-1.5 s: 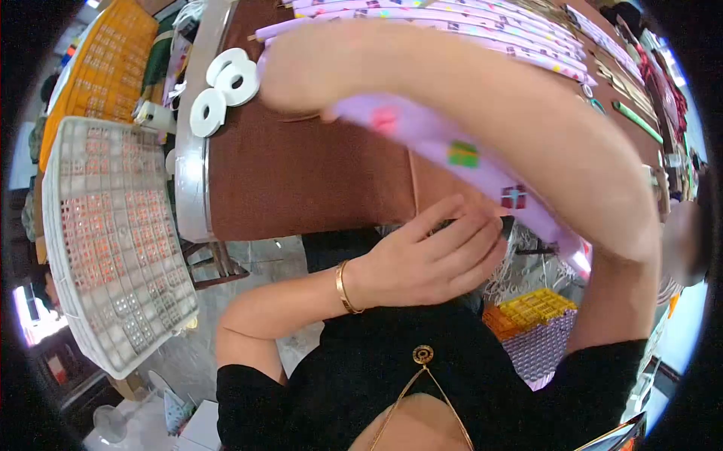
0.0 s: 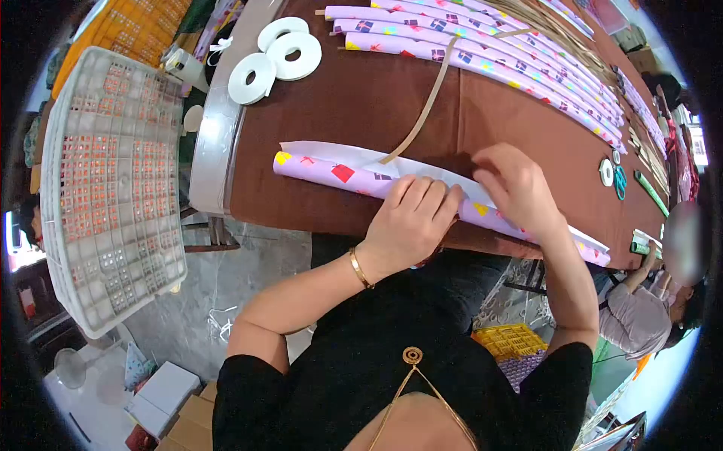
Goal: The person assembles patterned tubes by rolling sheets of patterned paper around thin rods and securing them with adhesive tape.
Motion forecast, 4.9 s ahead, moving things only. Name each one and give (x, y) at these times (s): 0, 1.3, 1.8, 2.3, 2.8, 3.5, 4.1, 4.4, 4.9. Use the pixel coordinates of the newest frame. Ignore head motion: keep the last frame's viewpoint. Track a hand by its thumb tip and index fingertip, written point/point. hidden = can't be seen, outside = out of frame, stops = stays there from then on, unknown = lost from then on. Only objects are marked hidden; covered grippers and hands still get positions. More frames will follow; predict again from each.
purple patterned paper tube: (452, 201) (467, 222) (508, 223) (520, 223) (515, 224) (523, 223) (521, 226) (524, 226) (541, 231)
left hand: (448, 218)/(456, 190) (466, 238)/(473, 213) (431, 225)/(429, 193) (417, 220)/(413, 186) (413, 220)/(413, 188) (443, 214)/(441, 183) (533, 196)/(527, 191) (530, 183)/(524, 173) (505, 235)/(524, 212)
right hand: (484, 169)/(482, 159) (503, 225)/(508, 208) (535, 236)/(545, 217) (569, 236)/(589, 215) (513, 240)/(537, 200) (518, 235)/(550, 197) (519, 239)/(547, 221) (519, 238)/(547, 221) (543, 244)/(562, 223)

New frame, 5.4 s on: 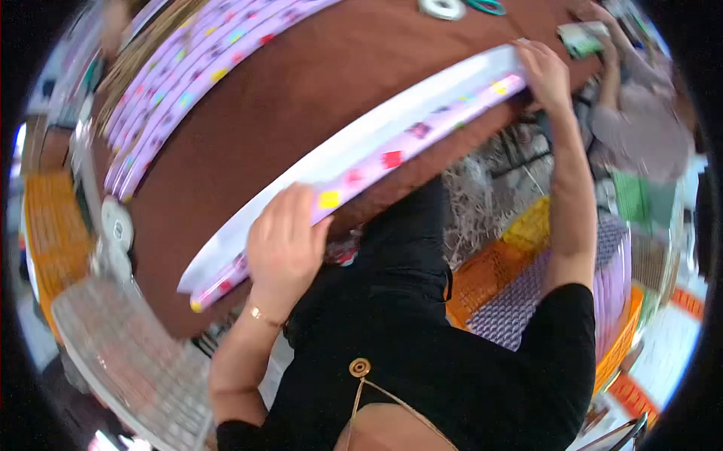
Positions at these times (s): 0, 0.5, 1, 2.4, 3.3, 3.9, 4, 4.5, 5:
purple patterned paper tube: (361, 171) (310, 210) (314, 202) (212, 263) (301, 182) (225, 246) (215, 250) (183, 262) (195, 246)
white tape roll: (441, 7) (441, 7) (441, 7) (156, 220) (152, 251) (152, 253) (161, 267) (176, 266) (190, 239)
left hand: (320, 218)/(304, 186) (294, 246)/(264, 224) (226, 283)/(192, 272) (195, 274)/(174, 264) (158, 254)/(141, 239) (208, 280)/(191, 272) (205, 281)/(187, 271) (175, 278)/(173, 268) (184, 270)/(179, 274)
right hand: (522, 50)/(519, 42) (410, 120)/(405, 91) (428, 82)/(424, 72) (171, 225)/(127, 204) (153, 252)/(162, 240) (128, 247)/(169, 250) (144, 267)/(182, 266) (168, 276)/(194, 261) (199, 265)/(194, 242)

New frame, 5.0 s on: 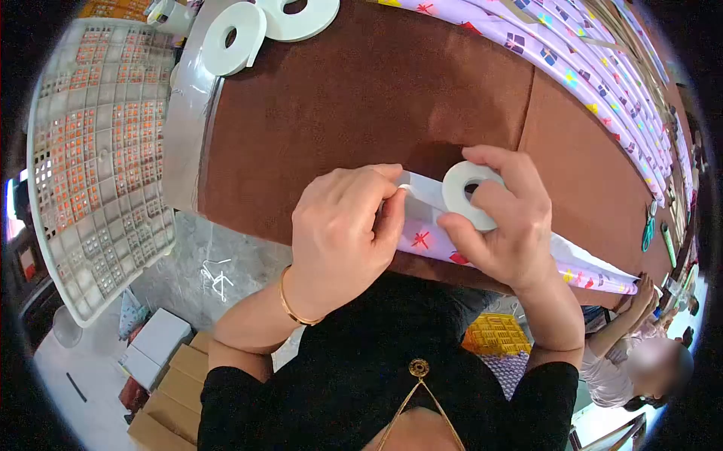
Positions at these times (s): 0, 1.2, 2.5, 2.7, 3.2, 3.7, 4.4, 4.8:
purple patterned paper tube: (531, 259) (541, 237) (542, 240) (543, 254) (542, 253) (538, 247) (538, 252) (544, 252)
white tape roll: (473, 195) (482, 179) (482, 178) (480, 181) (505, 188) (561, 236) (561, 229) (558, 229)
left hand: (393, 194)/(387, 195) (388, 185)/(388, 179) (380, 177)/(370, 179) (382, 187)/(381, 174) (432, 237)/(425, 198) (445, 244)/(435, 192) (435, 246)/(447, 195) (463, 270)/(457, 200)
right hand: (440, 225)/(470, 202) (453, 194)/(480, 186) (453, 194)/(480, 188) (454, 193)/(479, 186) (482, 203)/(510, 195) (533, 252)/(560, 253) (538, 241)/(559, 241) (533, 237)/(555, 233)

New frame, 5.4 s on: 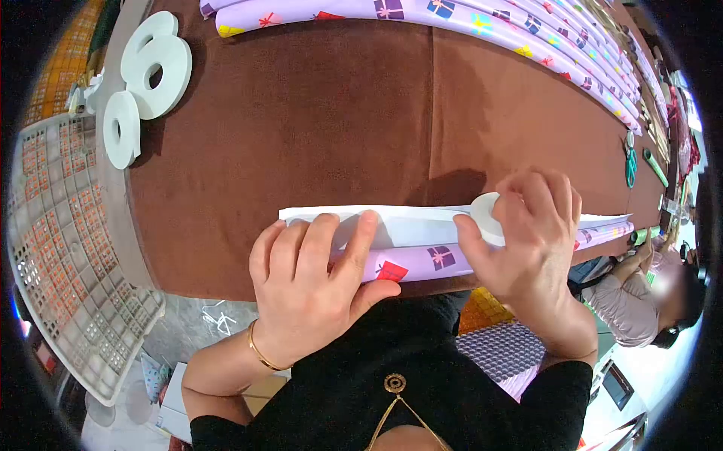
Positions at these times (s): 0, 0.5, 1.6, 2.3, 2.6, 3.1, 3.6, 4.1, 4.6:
purple patterned paper tube: (491, 253) (490, 254) (476, 261) (465, 258) (468, 256) (489, 252) (487, 252) (490, 249) (483, 254)
white tape roll: (496, 219) (492, 218) (495, 225) (523, 228) (542, 224) (559, 224) (557, 221) stops
left hand: (396, 284)/(365, 221) (392, 282)/(364, 222) (381, 290)/(373, 233) (392, 297)/(380, 228) (400, 289)/(387, 229) (403, 286)/(390, 229) (392, 288)/(396, 227) (397, 282)/(413, 225) (392, 288)/(402, 231)
right hand: (474, 221)/(502, 216) (468, 216)/(497, 200) (479, 236)/(510, 224) (511, 237)/(535, 223) (534, 231)/(554, 219) (549, 234)/(573, 229) (546, 233)/(571, 228) (541, 229)/(565, 219) (539, 232)/(566, 228)

